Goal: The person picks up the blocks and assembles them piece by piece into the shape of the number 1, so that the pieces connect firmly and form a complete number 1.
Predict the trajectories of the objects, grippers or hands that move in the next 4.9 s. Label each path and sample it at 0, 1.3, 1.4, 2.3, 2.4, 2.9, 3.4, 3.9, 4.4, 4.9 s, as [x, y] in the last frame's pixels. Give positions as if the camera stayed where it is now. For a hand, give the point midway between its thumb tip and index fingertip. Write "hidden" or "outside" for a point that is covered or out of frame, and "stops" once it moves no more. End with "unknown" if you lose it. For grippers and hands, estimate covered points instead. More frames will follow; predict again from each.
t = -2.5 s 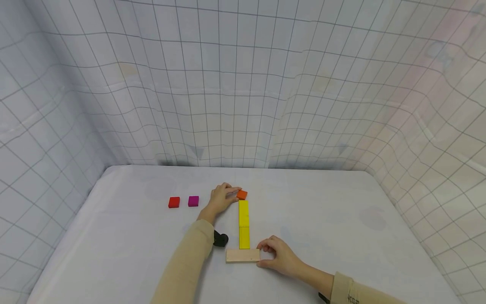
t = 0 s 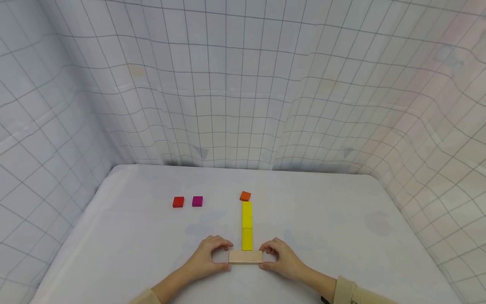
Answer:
right hand: [252, 258] [257, 225] [257, 216] [244, 193] [243, 193] [239, 193] [240, 194] [241, 194] [245, 195] [245, 196]

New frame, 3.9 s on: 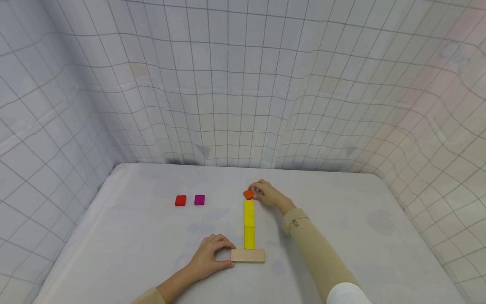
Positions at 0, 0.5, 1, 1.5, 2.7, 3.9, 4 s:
left hand: [228, 256] [228, 256] [229, 256] [228, 256] [190, 210] [173, 199] [173, 200]

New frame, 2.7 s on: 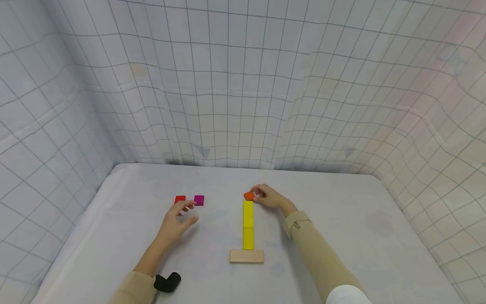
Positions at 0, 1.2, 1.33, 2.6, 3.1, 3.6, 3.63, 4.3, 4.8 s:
red square block: [180, 200] [180, 200] [180, 200] [179, 198] [186, 194] [204, 193] [206, 193] [228, 194] [234, 198]
left hand: [189, 211] [173, 200] [173, 200] [171, 198] [178, 195] [197, 194] [198, 194] [221, 196] [227, 199]

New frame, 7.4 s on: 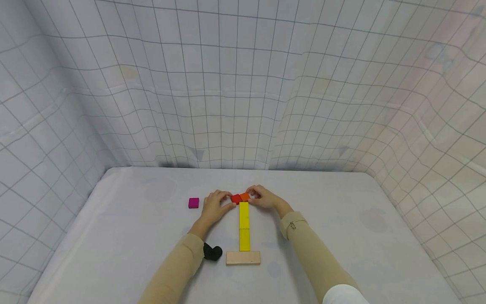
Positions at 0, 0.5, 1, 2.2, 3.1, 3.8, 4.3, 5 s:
purple square block: [194, 203] [194, 203] [194, 203] [194, 203] [194, 202] [194, 202] [196, 200] [215, 202]
left hand: [226, 200] [224, 197] [209, 195] [185, 200] [183, 201] [184, 202] [186, 202] [206, 203]

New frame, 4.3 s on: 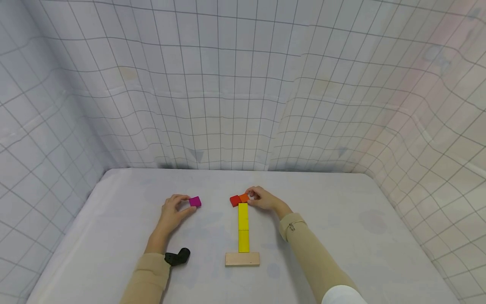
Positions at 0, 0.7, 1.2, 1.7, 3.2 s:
purple square block: [195, 202] [214, 203] [223, 205] [227, 204] hidden
left hand: [185, 204] [205, 204] [214, 206] [218, 206] unknown

